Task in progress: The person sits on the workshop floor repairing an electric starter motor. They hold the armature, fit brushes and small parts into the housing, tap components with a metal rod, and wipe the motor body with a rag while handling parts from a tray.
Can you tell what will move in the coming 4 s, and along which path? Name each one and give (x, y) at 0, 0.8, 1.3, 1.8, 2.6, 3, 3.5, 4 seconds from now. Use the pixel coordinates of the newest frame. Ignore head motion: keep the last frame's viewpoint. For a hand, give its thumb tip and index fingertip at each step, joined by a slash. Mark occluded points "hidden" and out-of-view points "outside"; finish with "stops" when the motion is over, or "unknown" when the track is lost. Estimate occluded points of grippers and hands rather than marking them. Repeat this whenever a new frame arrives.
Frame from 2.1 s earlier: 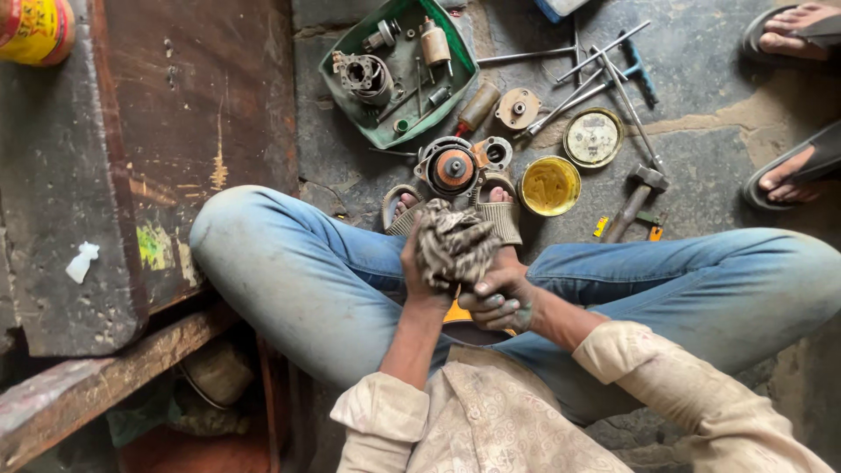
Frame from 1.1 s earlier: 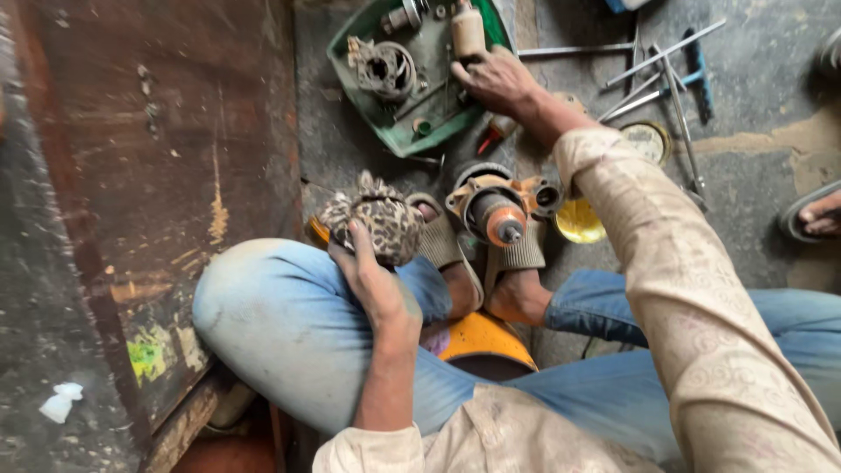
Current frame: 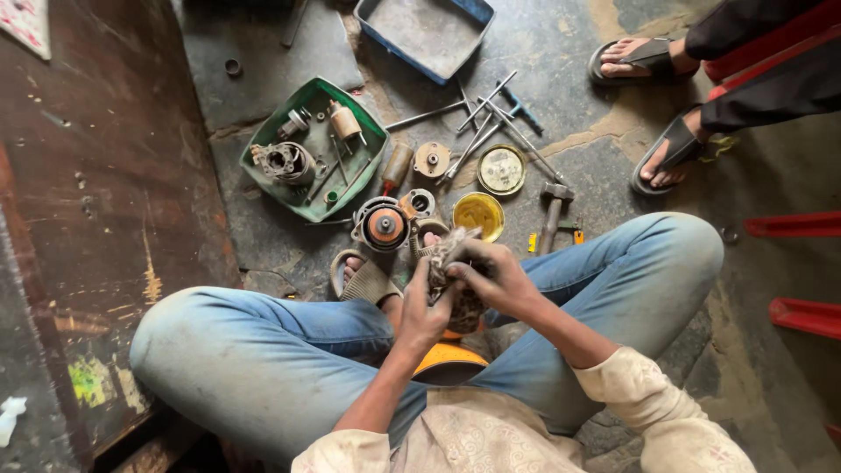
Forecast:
leopard-print rag: (453, 269) (438, 276) (429, 285) (434, 285) (335, 287) (324, 275) stops
steel solenoid plunger: hidden (461, 270) (454, 267) (463, 278) (508, 226) (603, 180) (591, 184) (594, 224)
green tin of yellow grease: (477, 215) (477, 215) (477, 215) (477, 215) (477, 215) (477, 215) (508, 214) (524, 210)
left hand: (462, 283)/(445, 253) (412, 256)/(423, 256) (408, 262)/(414, 262) (409, 270)/(411, 266) (351, 268)/(325, 296) (464, 262)/(432, 228) (483, 234)/(490, 187) (504, 241)/(506, 189)
right hand: (453, 270)/(453, 265) (451, 283)/(448, 273) (442, 284)/(451, 260) (435, 283)/(444, 279) (488, 234)/(488, 220) (586, 192)/(582, 179) (574, 206)/(579, 197) (573, 247)/(575, 227)

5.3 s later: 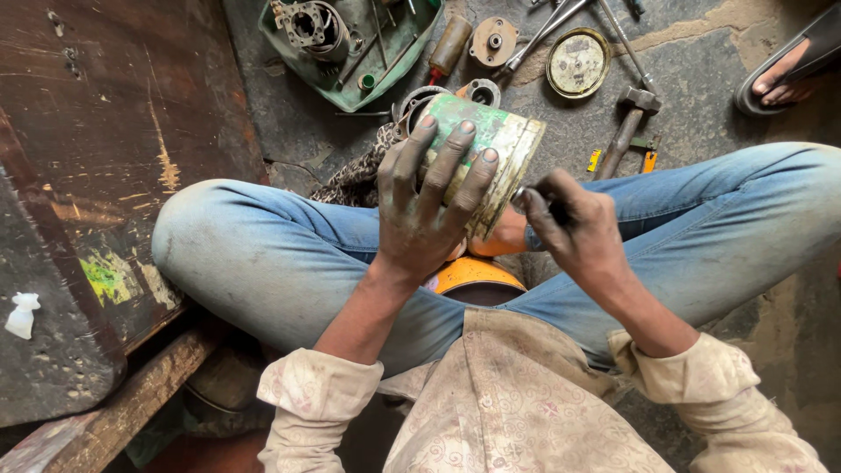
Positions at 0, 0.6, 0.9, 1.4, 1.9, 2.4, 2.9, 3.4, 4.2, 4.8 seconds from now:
steel solenoid plunger: (539, 204) (517, 242) (506, 237) (507, 249) (593, 254) (551, 126) (516, 90) (486, 95) (486, 101) (487, 103)
green tin of yellow grease: (476, 160) (475, 160) (475, 161) (470, 162) (500, 172) (542, 128) (552, 148) stops
orange and black starter motor: (420, 105) (420, 105) (420, 105) (420, 105) (420, 105) (420, 105) (420, 105) (420, 105) (432, 118) (434, 120)
left hand: (498, 199)/(490, 156) (482, 193)/(484, 161) (484, 190)/(480, 158) (487, 189)/(474, 152) (523, 194)/(462, 147) (578, 151)/(523, 97) (553, 165)/(526, 120) (498, 150)/(475, 154) (471, 142)/(400, 130) (479, 152)/(469, 155)
right hand: (528, 194)/(536, 195) (503, 244)/(514, 244) (508, 260)/(510, 231) (510, 270)/(497, 253) (575, 272)/(576, 263) (538, 134)/(543, 107) (509, 96)/(512, 80) (486, 98)/(497, 84) (496, 88)/(488, 87) (353, 69)/(352, 64)

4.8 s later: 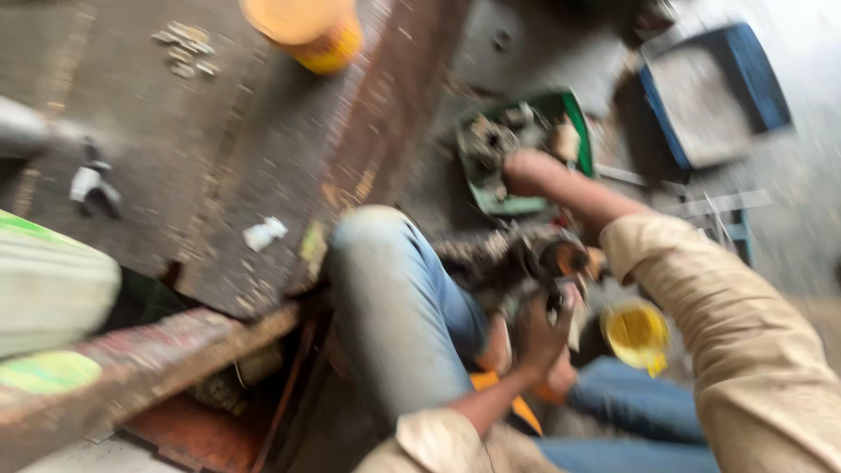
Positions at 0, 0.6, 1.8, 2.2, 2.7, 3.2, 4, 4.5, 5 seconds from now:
small coil spring: hidden hidden (664, 281) (650, 282) (651, 282) (623, 275) stops
left hand: (572, 299)/(559, 295) (556, 304)/(521, 283) (604, 298)/(588, 256) (593, 292)/(588, 253) (602, 297)/(590, 255) (616, 287)/(604, 256) (614, 286)/(616, 257) stops
right hand: (503, 183)/(503, 178) (482, 189)/(484, 187) (659, 285)/(654, 267) (654, 283)/(644, 267) (646, 285)/(644, 268) (631, 285)/(635, 267) (622, 285)/(625, 267) (620, 278)/(624, 264) (625, 283)/(633, 276)

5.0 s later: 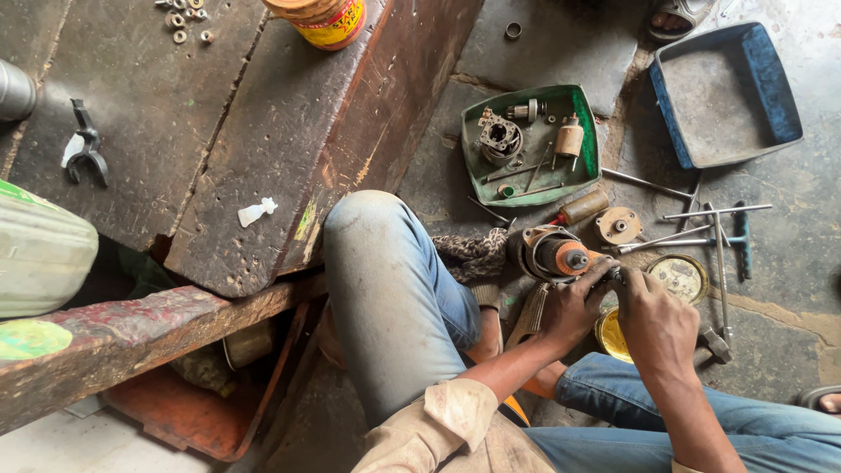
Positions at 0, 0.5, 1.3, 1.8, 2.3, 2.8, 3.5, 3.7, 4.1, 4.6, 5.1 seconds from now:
orange and black starter motor: (559, 255) (553, 255) (553, 258) (551, 259) (552, 259) (552, 261) (554, 253) (554, 249) (544, 245) (528, 237) (496, 241)
left hand: (611, 286)/(615, 259) (608, 293)/(605, 263) (604, 290)/(607, 261) (598, 291)/(604, 260) (599, 292)/(602, 259) (595, 292)/(605, 261) (613, 284)/(606, 253) (618, 279)/(604, 249) (592, 278)/(584, 250) (561, 303)/(549, 270) (477, 244)/(467, 236)
right hand: (622, 284)/(630, 278) (652, 305)/(643, 273) (622, 291)/(626, 275) (616, 292)/(623, 282) (629, 278)/(609, 262) (621, 279)/(607, 261) (651, 272)/(640, 262) (749, 275)/(730, 266) outside (670, 457)/(659, 456) (785, 295)/(804, 275)

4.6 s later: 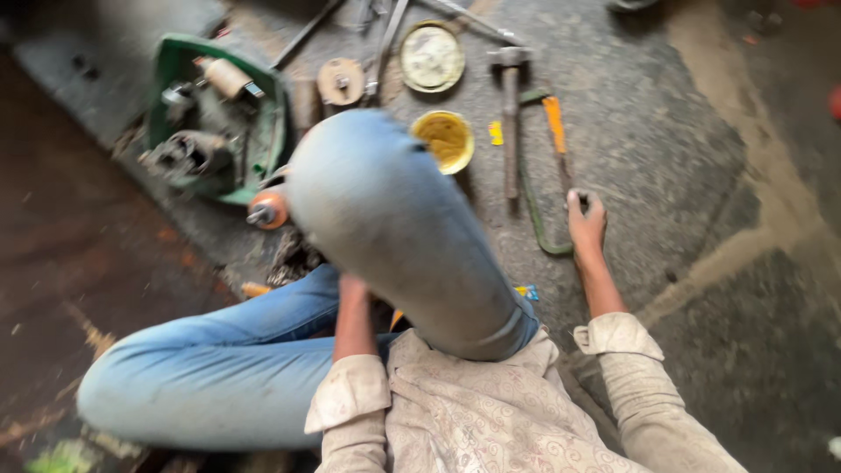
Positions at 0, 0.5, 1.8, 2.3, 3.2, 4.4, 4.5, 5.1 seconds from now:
oil bottle with red nozzle: (305, 102) (305, 102) (352, 48) (357, 76) (349, 60) (352, 58) (354, 55) (377, 111)
orange and black starter motor: (271, 208) (309, 202) (298, 191) stops
left hand: (358, 207)/(326, 196) (298, 225)/(290, 226) (352, 164)/(312, 158) (344, 164)/(314, 158) stops
right hand: (570, 177)/(568, 183) outside (330, 100)/(301, 26) (342, 98)/(316, 92) (346, 109)/(325, 105) (355, 100)/(340, 99) (355, 97)/(341, 92) (382, 129)/(354, 88)

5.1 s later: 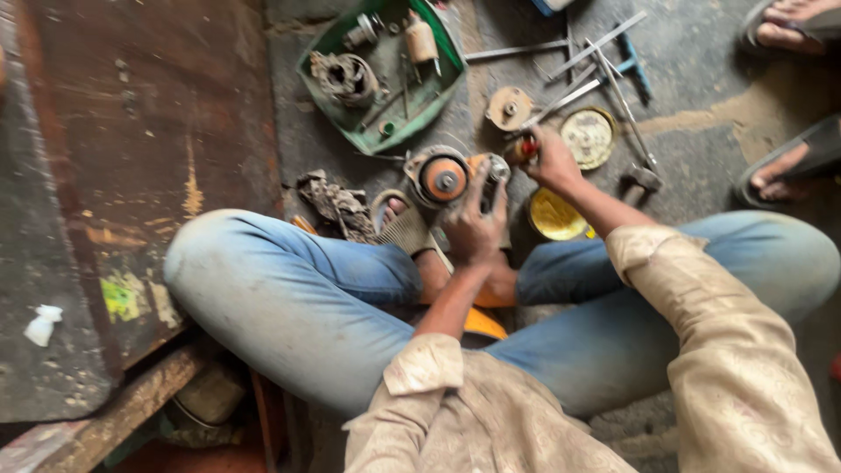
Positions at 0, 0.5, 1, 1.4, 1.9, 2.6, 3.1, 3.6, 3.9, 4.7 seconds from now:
tan cylindrical solenoid: (420, 41) (420, 41) (406, 39) (547, 62) (543, 156) (510, 169) (513, 168) (508, 171) stops
left hand: (502, 180)/(487, 159) (505, 188)/(489, 166) (506, 190)/(491, 167) (508, 184)/(491, 161) (503, 179)/(487, 157) (500, 186)/(484, 163) (510, 181)/(484, 161) (511, 180)/(481, 161) (505, 180)/(480, 163) (363, 187)/(327, 208)
right hand: (516, 166)/(519, 120) (466, 75)/(455, 30) (400, 61)/(413, 25) (532, 80)/(562, 30) (511, 176)/(570, 127) (490, 185)/(525, 140) stops

